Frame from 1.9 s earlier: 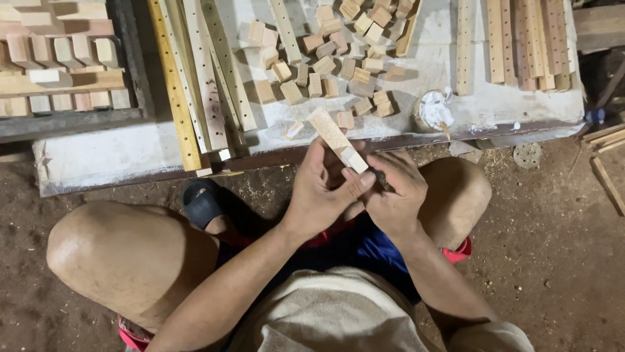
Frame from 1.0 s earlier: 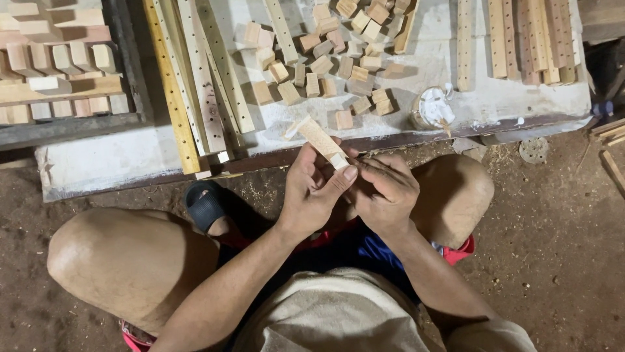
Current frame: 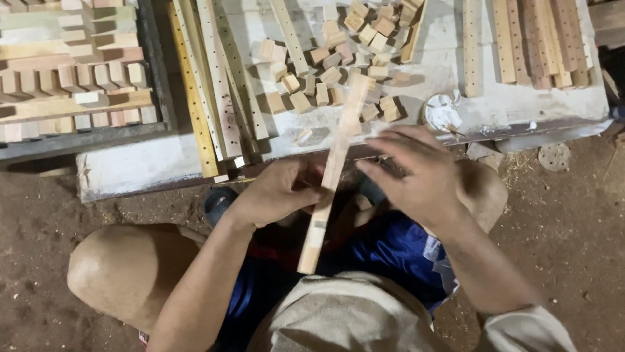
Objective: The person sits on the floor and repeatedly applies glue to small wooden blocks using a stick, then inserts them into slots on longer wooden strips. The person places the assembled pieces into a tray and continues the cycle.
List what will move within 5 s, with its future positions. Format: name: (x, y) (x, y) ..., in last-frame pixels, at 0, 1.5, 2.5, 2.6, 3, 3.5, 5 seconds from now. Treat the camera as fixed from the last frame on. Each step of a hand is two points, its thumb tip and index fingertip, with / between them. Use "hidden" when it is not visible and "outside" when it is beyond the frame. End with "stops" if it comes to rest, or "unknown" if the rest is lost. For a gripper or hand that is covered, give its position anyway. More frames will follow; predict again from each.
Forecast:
wooden strip with glued blocks: (334, 172) (348, 195) (351, 197) (351, 197) (351, 198) (355, 192) (350, 199)
small tan wooden block: (304, 136) (356, 166) (332, 183) (332, 183) (334, 181) (340, 180) (333, 182)
left hand: (326, 200)/(333, 180) (338, 193)/(328, 166) (343, 190)/(331, 168) (342, 188)/(332, 168) (341, 187)/(331, 166) (338, 189)/(333, 156) (343, 192)/(336, 166)
right hand: (360, 166)/(366, 144) (353, 179)/(363, 162) (346, 189)/(354, 186) (346, 189)/(355, 187) (351, 187)/(355, 184) (346, 185)/(356, 178) (344, 189)/(346, 178)

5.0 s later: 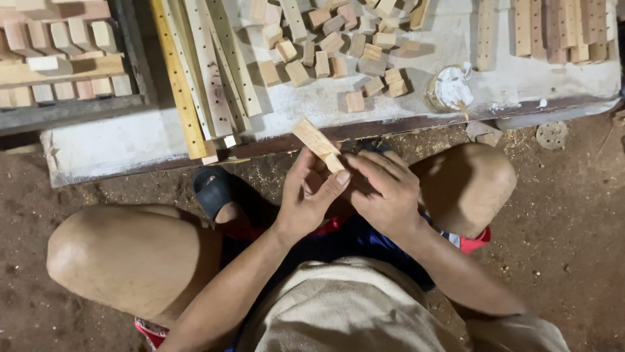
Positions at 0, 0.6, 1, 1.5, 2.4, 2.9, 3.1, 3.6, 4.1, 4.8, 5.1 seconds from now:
wooden strip with glued blocks: (352, 181) (353, 174) (348, 173) (345, 175) (304, 118) (248, 104) (199, 79) (81, 60) (36, 89) (35, 88) (13, 98)
small tan wooden block: (334, 163) (335, 156) (328, 153) (323, 152) (268, 71) (189, 43) (122, 33) outside outside outside outside
left hand: (344, 173)/(336, 144) (342, 166)/(336, 139) (336, 149)/(334, 132) (337, 149)/(332, 131) (304, 146)/(310, 123) (242, 118)/(250, 107) (198, 94)/(205, 94) (34, 103)/(54, 93) outside outside outside
right hand: (345, 170)/(347, 158) (344, 172)/(336, 155) (329, 173)/(326, 157) (323, 173)/(327, 162) (302, 125)/(314, 95) (230, 113)/(252, 76) (229, 125)/(226, 94) (91, 98)/(100, 74) (56, 101)/(72, 92) (44, 92)/(61, 84) (5, 98)/(35, 95)

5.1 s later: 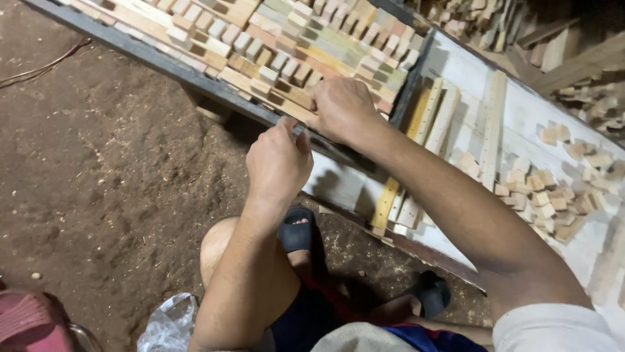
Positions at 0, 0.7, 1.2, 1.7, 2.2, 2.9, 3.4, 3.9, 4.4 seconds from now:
wooden strip with glued blocks: (296, 110) (280, 106) stops
small cream wooden block: hidden hidden hidden hidden hidden (498, 247) (493, 246) (492, 241) (480, 235)
left hand: (301, 136)/(293, 129) (460, 227)/(470, 217) (494, 255)/(497, 246) (498, 256)/(501, 250) (497, 252)/(497, 241) (503, 244)/(497, 234) (496, 252)/(493, 236) (498, 247)/(496, 229) (483, 245)/(487, 227)
right hand: (308, 116)/(320, 123) (471, 251)/(470, 246) (533, 248)/(545, 237) (558, 242)/(545, 226) (542, 211)/(558, 230) (564, 254)/(568, 246) (542, 261)/(539, 253) (530, 215)/(530, 211) (548, 219)/(547, 208)

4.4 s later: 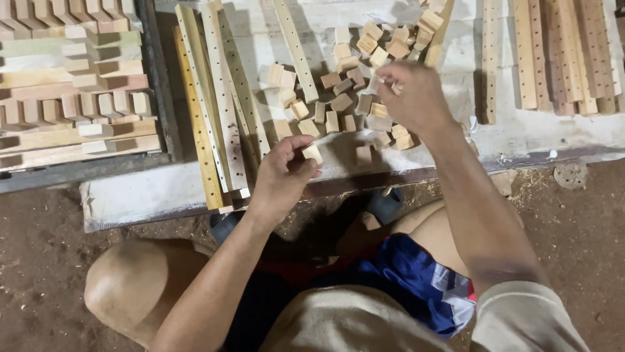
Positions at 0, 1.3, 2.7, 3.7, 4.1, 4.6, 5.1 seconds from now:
small cream wooden block: (311, 154) (287, 161) (288, 160) (300, 161) (321, 172) (324, 174) (295, 171)
small beige wooden block: hidden hidden hidden (316, 158) (337, 170) (340, 172) (326, 157)
left hand: (317, 164)/(316, 140) (287, 169)/(284, 146) (286, 164)/(280, 144) (300, 171)/(294, 141) (325, 180)/(319, 148) (330, 183)/(321, 149) (302, 181)/(294, 157)
right hand: (380, 87)/(374, 75) (312, 116)/(317, 125) (312, 99)/(296, 95) (317, 172)/(312, 141) (338, 186)/(335, 160) (336, 187)/(334, 160) (320, 174)/(321, 146)

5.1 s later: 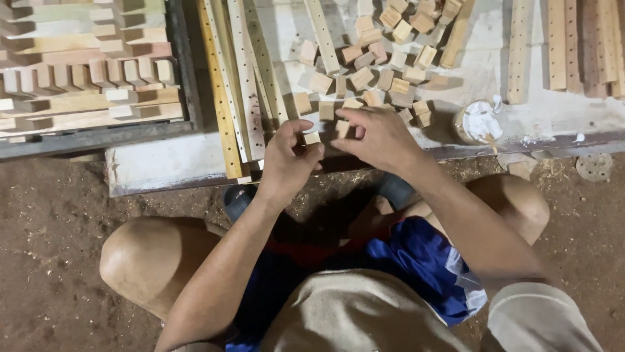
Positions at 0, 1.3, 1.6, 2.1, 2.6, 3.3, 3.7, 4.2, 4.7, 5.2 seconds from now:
small cream wooden block: (311, 139) (307, 131) (305, 127) (327, 86) (340, 88) (347, 160) (350, 122) (363, 142) (415, 142) (434, 138)
small beige wooden block: (342, 128) (327, 131) (354, 106) hidden hidden hidden hidden hidden hidden hidden
small yellowish wooden block: (402, 31) (402, 31) (402, 31) (402, 31) (375, 71) (359, 156) (366, 120) (378, 140) hidden hidden
thin glue stick: (491, 144) (491, 144) (491, 144) (491, 144) (491, 144) (491, 144) (491, 144) (491, 144) (493, 135) (489, 125)
left hand: (319, 149)/(311, 125) (315, 140)/(307, 119) (314, 135)/(305, 118) (335, 94)/(329, 77) (342, 97)/(341, 77) (354, 168)/(355, 152) (358, 130)/(356, 114) (371, 148)/(363, 134) (416, 147)/(412, 130) (431, 139)/(426, 122)
right hand: (335, 145)/(338, 117) (334, 148)/(327, 116) (364, 97)/(361, 82) (403, 50)/(405, 42) (383, 72)/(381, 57) (362, 174)/(359, 151) (374, 139)/(368, 115) (388, 152)/(372, 125) (514, 147)/(507, 133) (503, 135)/(490, 131)

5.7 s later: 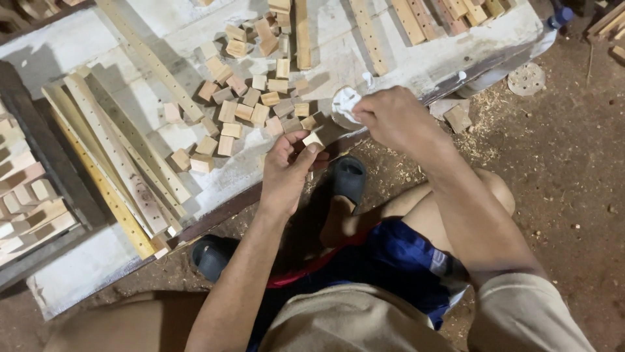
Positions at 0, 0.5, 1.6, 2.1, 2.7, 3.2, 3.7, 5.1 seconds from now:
small cream wooden block: (312, 142) (306, 146) (286, 165) (293, 190) (232, 187) (230, 188) (228, 189) hidden
small yellowish wooden block: hidden hidden hidden (268, 161) (268, 161) (279, 162) (291, 162) (287, 174)
thin glue stick: (352, 110) (330, 138) (313, 154) (315, 157) (356, 104) (365, 109) (340, 142) (312, 175)
left hand: (312, 146)/(306, 132) (300, 150)/(306, 128) (282, 166)/(293, 141) (302, 193)/(299, 175) (242, 195)/(227, 192) (263, 183)/(268, 153) (290, 175)/(278, 150) (289, 188)/(267, 152)
right hand: (365, 121)/(370, 137) (346, 140)/(344, 146) (320, 156)/(316, 166) (323, 160)/(317, 162) (362, 116)/(357, 111) (375, 122)/(380, 132) (349, 146)/(344, 149) (318, 179)/(315, 181)

